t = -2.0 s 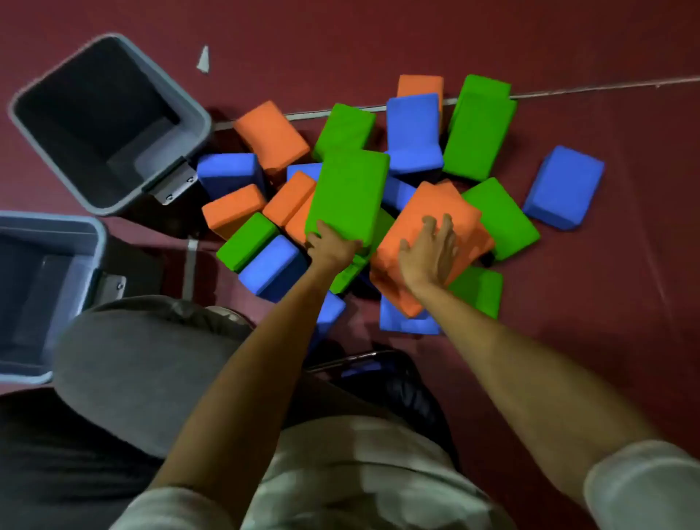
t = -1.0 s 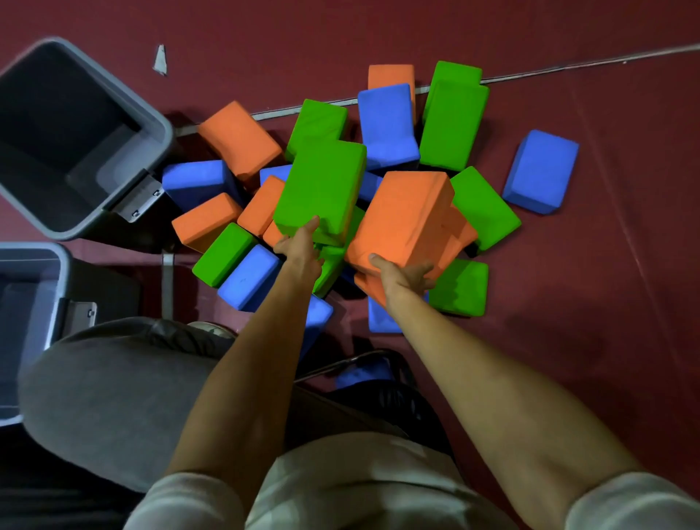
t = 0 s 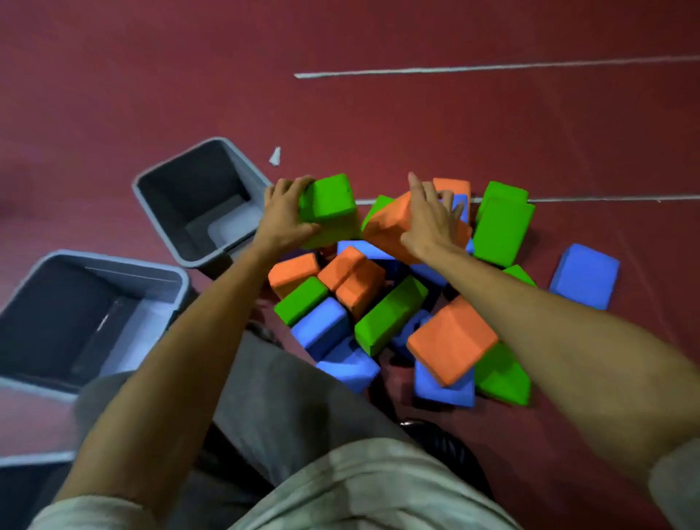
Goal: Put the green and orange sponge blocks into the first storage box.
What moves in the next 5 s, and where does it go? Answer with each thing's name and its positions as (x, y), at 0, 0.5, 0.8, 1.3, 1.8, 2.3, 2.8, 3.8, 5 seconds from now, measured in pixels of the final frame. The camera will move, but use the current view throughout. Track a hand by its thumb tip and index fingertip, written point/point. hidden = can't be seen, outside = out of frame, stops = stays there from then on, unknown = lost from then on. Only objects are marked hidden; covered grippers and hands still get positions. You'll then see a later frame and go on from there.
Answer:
green sponge block: (325, 209) (50, 316) outside outside outside outside outside outside outside
orange sponge block: (405, 227) (131, 276) outside outside outside outside outside outside outside
left hand: (318, 228)/(310, 188) (17, 348)/outside outside outside outside outside outside outside (129, 298)/(120, 287)
right hand: (405, 238)/(414, 177) (127, 272)/(21, 230) outside outside outside outside outside outside (142, 309)/(123, 276)

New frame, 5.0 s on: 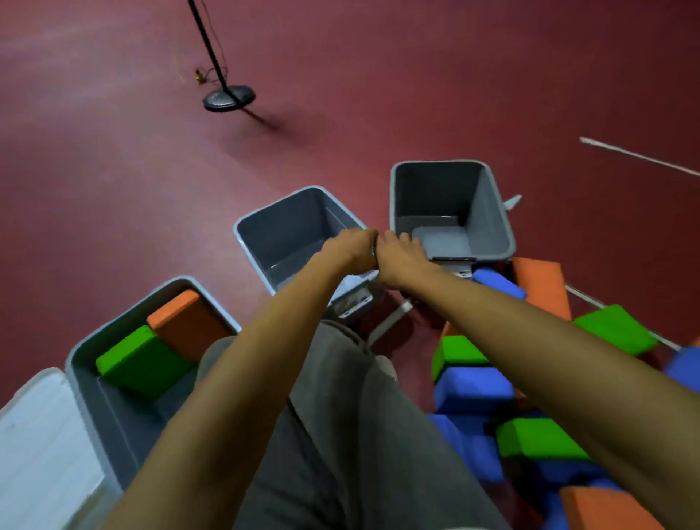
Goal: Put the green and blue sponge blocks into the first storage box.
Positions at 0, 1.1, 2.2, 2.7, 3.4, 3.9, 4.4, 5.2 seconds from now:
green sponge block: (459, 355) (486, 343) (432, 336) (386, 303) (190, 289) (93, 348) (100, 370) (135, 360)
blue sponge block: (474, 390) (485, 378) (478, 364) (439, 311) (253, 269) (152, 311) (148, 334) (177, 329)
left hand: (375, 260)/(372, 247) (469, 361)/(473, 340) (423, 337)/(430, 313) (376, 301)/(388, 273) (181, 297)/(181, 249) (84, 364)/(74, 319) (72, 398)/(66, 362) (125, 373)/(123, 341)
right hand: (376, 274)/(378, 240) (483, 395)/(476, 363) (487, 381)/(492, 347) (455, 318)/(449, 284) (272, 257)/(256, 229) (173, 298)/(150, 281) (135, 328)/(121, 317) (193, 323)/(170, 309)

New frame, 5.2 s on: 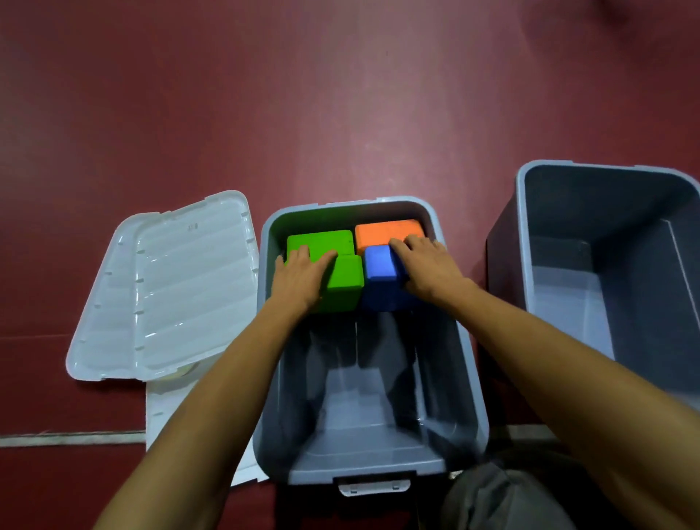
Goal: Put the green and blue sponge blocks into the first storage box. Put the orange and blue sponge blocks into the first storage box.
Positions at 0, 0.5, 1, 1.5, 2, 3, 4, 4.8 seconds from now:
left hand: (315, 288)/(330, 247) (310, 289)/(322, 255) (310, 286)/(321, 254) (391, 291)/(380, 252) (580, 333)/(561, 270) outside outside outside
right hand: (411, 283)/(396, 244) (401, 288)/(400, 251) (403, 287)/(394, 253) (409, 295)/(414, 258) (576, 350)/(597, 288) outside outside outside

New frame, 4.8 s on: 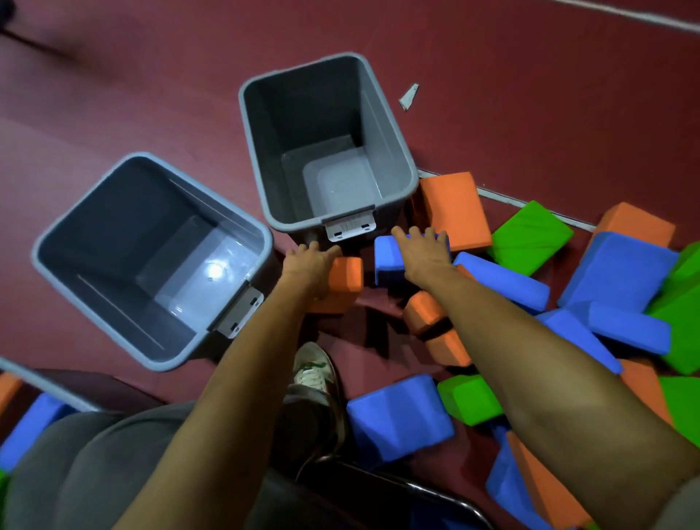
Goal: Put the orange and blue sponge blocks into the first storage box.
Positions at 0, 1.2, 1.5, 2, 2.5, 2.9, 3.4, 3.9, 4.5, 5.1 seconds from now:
orange sponge block: (336, 283) outside outside outside outside (10, 515) (39, 498) (55, 498) (44, 507) (24, 511)
blue sponge block: (401, 259) (74, 349) outside outside (9, 478) (38, 460) (44, 459) (47, 459) (45, 462) (64, 446)
left hand: (320, 288)/(334, 250) outside outside outside outside outside outside (31, 523)/outside (29, 506)/outside outside
right hand: (415, 271)/(400, 232) (66, 342)/(10, 306) outside outside (21, 459)/outside (47, 446)/(5, 442) (47, 440)/(14, 440) (58, 436)/(4, 436) (61, 450)/(11, 434) outside

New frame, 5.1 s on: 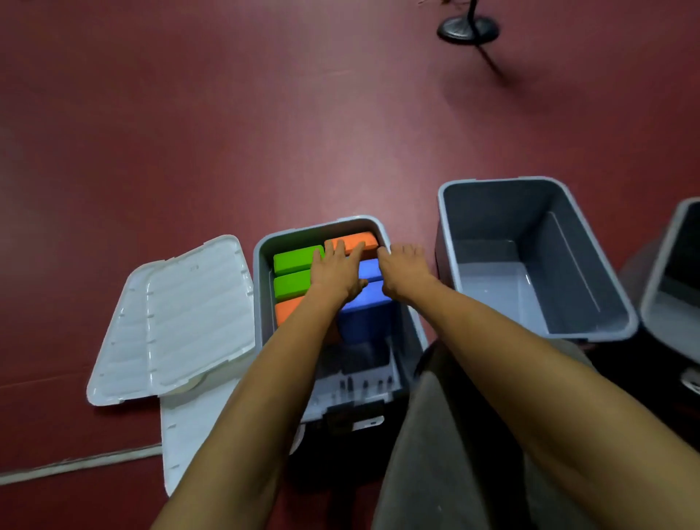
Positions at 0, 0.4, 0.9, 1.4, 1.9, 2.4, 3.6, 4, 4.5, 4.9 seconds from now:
orange sponge block: (683, 513) (683, 513) (683, 513) (683, 513) (683, 513) outside outside outside (694, 371) (570, 287)
left hand: (366, 279)/(358, 241) (465, 257)/(460, 218) outside outside outside outside outside outside outside (607, 316)/(660, 247)
right hand: (392, 282)/(388, 259) (477, 275)/(474, 241) outside outside outside outside outside outside outside outside

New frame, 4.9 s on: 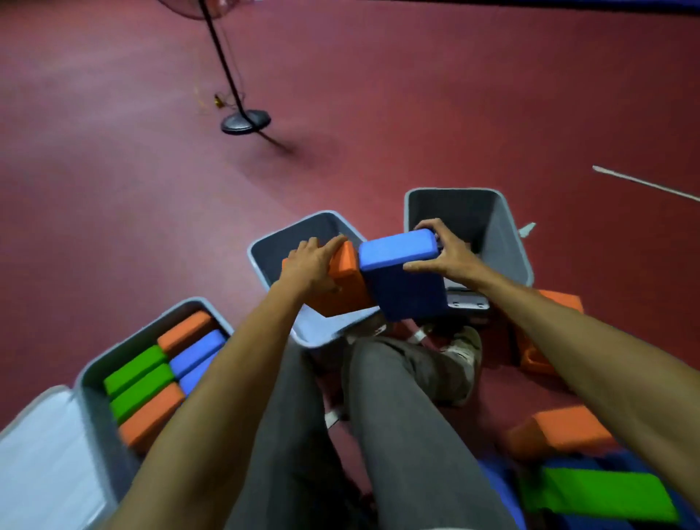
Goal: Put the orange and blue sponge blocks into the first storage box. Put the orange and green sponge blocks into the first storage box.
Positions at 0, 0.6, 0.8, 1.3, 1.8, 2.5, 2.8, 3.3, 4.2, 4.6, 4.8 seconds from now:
orange sponge block: (339, 280) (152, 330) (125, 378) (142, 425) (164, 418) (169, 429) (172, 428) (159, 432) hidden hidden hidden
blue sponge block: (402, 274) (225, 295) (189, 331) (192, 377) (208, 384) (212, 394) (215, 393) (203, 399) hidden hidden hidden
left hand: (338, 290)/(342, 235) (156, 333)/(154, 279) (131, 375)/(128, 322) (146, 431)/(132, 396) (168, 436)/(156, 408) (185, 448)/(151, 408) (190, 444)/(150, 405) (187, 415)/(154, 386) (249, 277)/(237, 264) (387, 237)/(387, 232) (474, 245)/(467, 234)
right hand: (405, 270)/(417, 234) (237, 301)/(219, 261) (202, 327)/(187, 291) (221, 371)/(193, 345) (238, 384)/(215, 364) (237, 400)/(213, 367) (247, 403)/(216, 363) (204, 388)/(204, 362) (252, 285)/(255, 257) (397, 237)/(401, 229) (479, 252)/(487, 249)

